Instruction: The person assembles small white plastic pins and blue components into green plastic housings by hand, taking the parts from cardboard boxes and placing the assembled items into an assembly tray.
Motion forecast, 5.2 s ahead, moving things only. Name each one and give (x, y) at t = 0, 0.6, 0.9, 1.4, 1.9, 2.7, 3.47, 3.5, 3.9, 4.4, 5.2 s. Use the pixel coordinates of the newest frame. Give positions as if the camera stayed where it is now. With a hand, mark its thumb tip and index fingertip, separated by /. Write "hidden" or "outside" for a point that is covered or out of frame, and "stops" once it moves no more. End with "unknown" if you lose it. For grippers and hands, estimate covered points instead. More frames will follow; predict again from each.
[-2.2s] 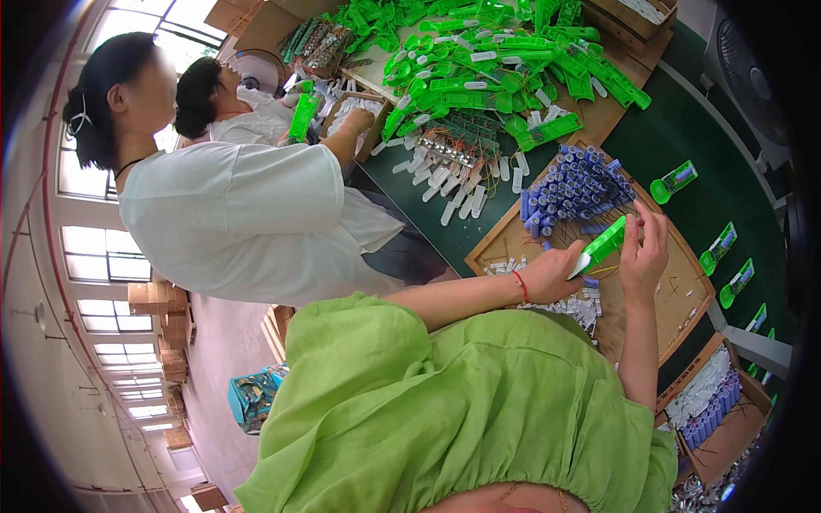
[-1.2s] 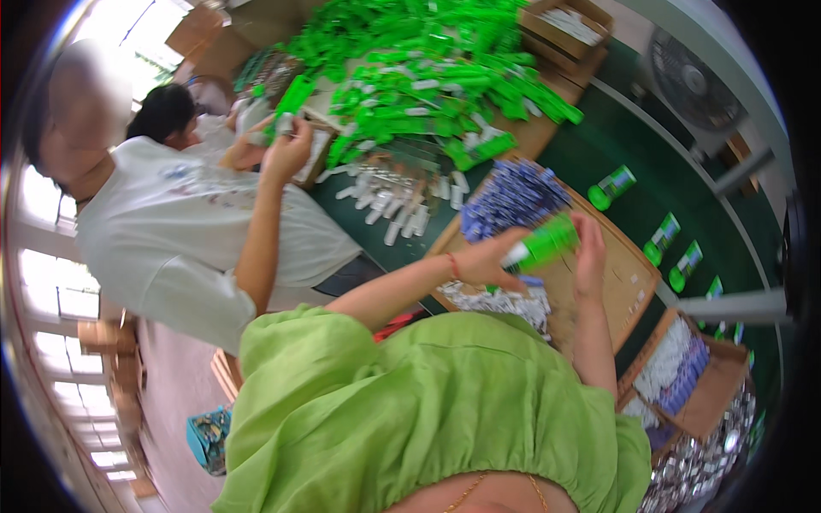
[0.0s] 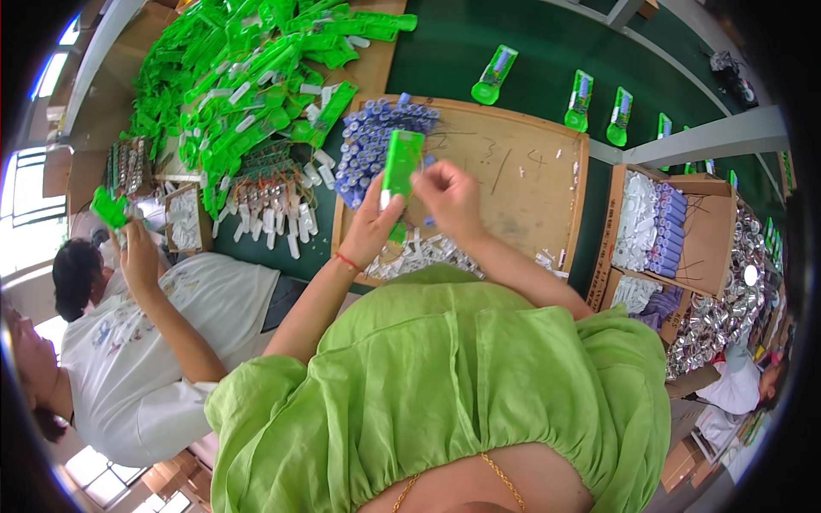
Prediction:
green plastic housing: (402, 173) (403, 179) (380, 203) (370, 194) (420, 210) (367, 224) (427, 212) (429, 213) (431, 216) (477, 70) (480, 74)
green plastic housing: (330, 112) (330, 112) (330, 112) (330, 112) (330, 112) (330, 112) (330, 112) (330, 112) (330, 112) (330, 112) (293, 83)
blue cylindrical battery: hidden hidden hidden (443, 210) (425, 188) (357, 210) (428, 199) (430, 201) (435, 201) (484, 55) (486, 60)
small white plastic pin: hidden hidden hidden hidden hidden (457, 225) (428, 170) (429, 168) (428, 166) hidden hidden
left hand: (402, 197)/(397, 171) (404, 198)/(406, 171) (380, 212)/(387, 200) (374, 202)/(378, 187) (425, 223)/(421, 189) (327, 197)/(376, 199) (427, 206)/(430, 192) (431, 207)/(435, 193) (435, 203)/(439, 192) (334, 137)/(323, 124) (295, 94)/(305, 90)
right hand: (412, 184)/(417, 191) (406, 219)/(420, 225) (408, 231)/(413, 227) (450, 216)/(448, 212) (437, 225)/(429, 205) (459, 227)/(455, 220) (447, 167)/(446, 166) (444, 167)/(443, 166) (444, 155)/(452, 147) (489, 35)/(491, 35) (373, 186)/(367, 171)

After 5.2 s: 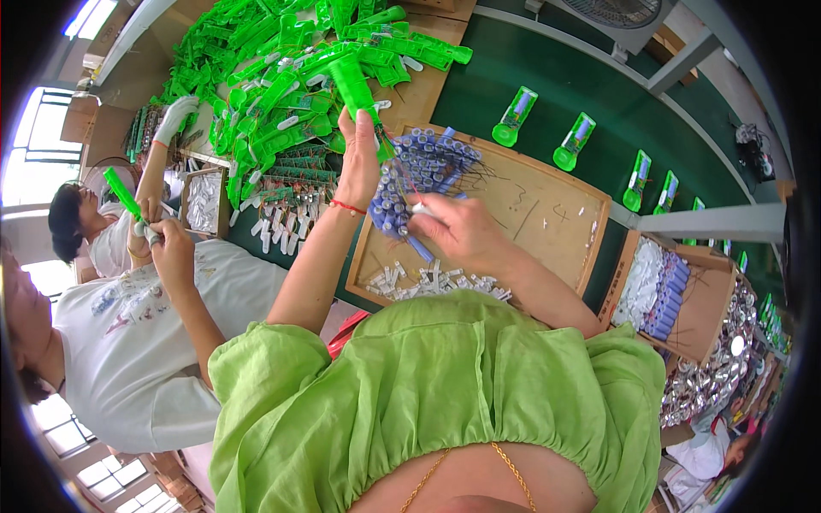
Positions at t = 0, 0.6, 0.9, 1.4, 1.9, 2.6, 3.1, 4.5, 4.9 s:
green plastic housing: (358, 100) (443, 218) (473, 254) (468, 256) (449, 209) (388, 218) (421, 220) (434, 203) (439, 207)
blue cylindrical battery: (452, 204) (452, 204) (452, 204) (452, 204) (452, 204) (452, 204) (492, 255) (464, 259) (464, 269)
left hand: (360, 112)/(365, 108) (448, 256)/(440, 222) (468, 290)/(464, 260) (451, 303)/(458, 255) (449, 230)/(448, 198) (395, 235)/(396, 213) (423, 248)/(428, 219) (447, 236)/(438, 194) (445, 242)/(445, 207)
right hand: (420, 220)/(415, 204) (479, 195)/(475, 193) (503, 179)/(520, 181) (505, 194)/(466, 221) (453, 227)/(462, 232) (467, 206)/(463, 197) (506, 236)/(502, 225) (444, 248)/(456, 244) (446, 257)/(459, 257)

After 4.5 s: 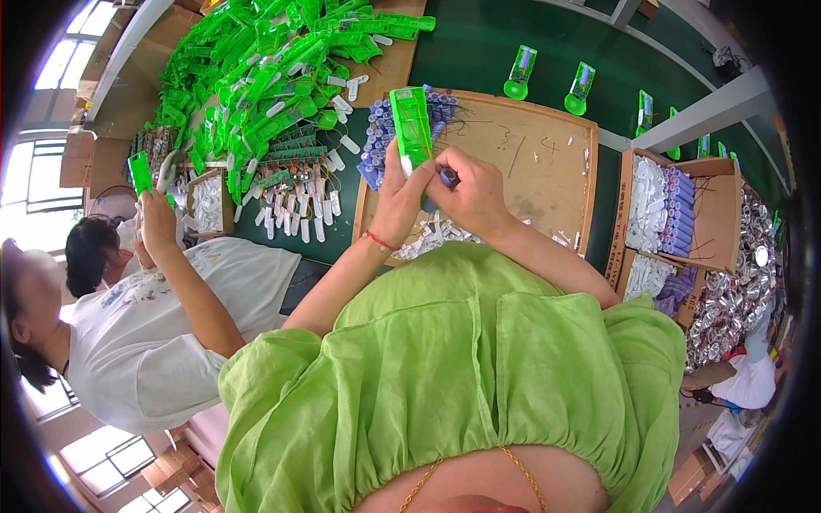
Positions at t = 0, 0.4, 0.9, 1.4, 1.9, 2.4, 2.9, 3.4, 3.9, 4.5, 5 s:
green plastic housing: (413, 139) (418, 141) (426, 154) (430, 175) (408, 193) (414, 203) (439, 186) (479, 91) (503, 68) stops
green plastic housing: hidden hidden hidden hidden hidden hidden (353, 114) (353, 114) (317, 103) (343, 95) (409, 169)
blue cylindrical battery: (448, 177) (450, 188) (447, 135) (433, 153) (408, 175) (416, 185) (445, 170) (496, 77) (508, 57) stops
small white plastic pin: hidden hidden hidden hidden hidden (495, 190) (448, 141) hidden hidden hidden hidden
left hand: (430, 164)/(415, 130) (429, 171)/(424, 140) (432, 174)/(430, 142) (431, 175)/(440, 158) (412, 186)/(417, 185) (419, 199)/(424, 193) (449, 189)/(447, 175) (374, 113)/(365, 111) (329, 112)/(321, 107) (353, 111)/(331, 94) (428, 205)/(418, 168)
right hand: (428, 175)/(440, 170) (432, 184)/(445, 181) (442, 124)/(460, 114) (431, 155)/(441, 128) (455, 170)/(457, 146) (498, 202)/(500, 197) (457, 145)/(463, 139) (514, 57)/(512, 60) (490, 33)/(495, 23) (417, 174)/(409, 159) (438, 167)/(439, 146)

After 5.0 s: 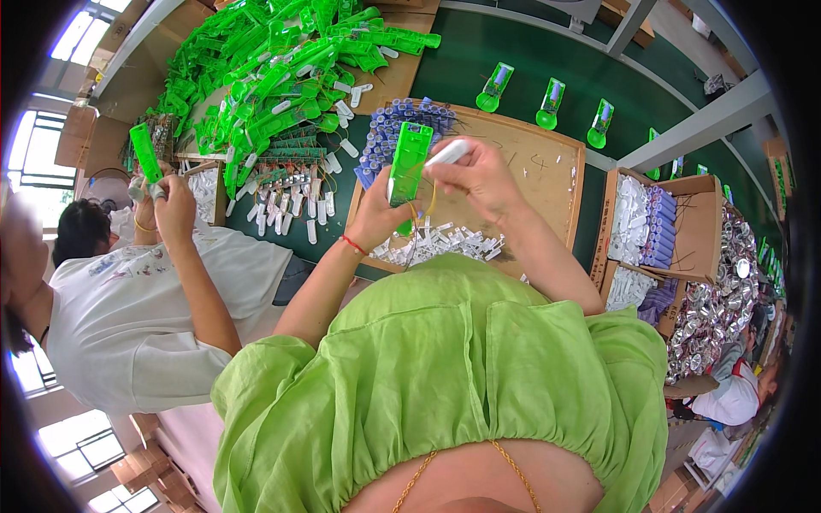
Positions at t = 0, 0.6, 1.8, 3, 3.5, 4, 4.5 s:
green plastic housing: (408, 169) (421, 189) (423, 200) (389, 169) (351, 179) (405, 169) (418, 189)
blue cylindrical battery: hidden hidden hidden hidden (405, 208) (428, 161) (428, 186)
left hand: (423, 205)/(415, 171) (431, 222)/(430, 192) (419, 237)/(414, 205) (395, 185)/(391, 167) (355, 183)/(353, 173) (411, 186)/(404, 157) (424, 209)/(421, 176)
right hand: (436, 167)/(438, 149) (435, 172)/(423, 170) (449, 140)/(428, 177) (395, 204)/(408, 206) (415, 218)/(420, 211) (435, 163)/(443, 153) (423, 181)/(437, 165)

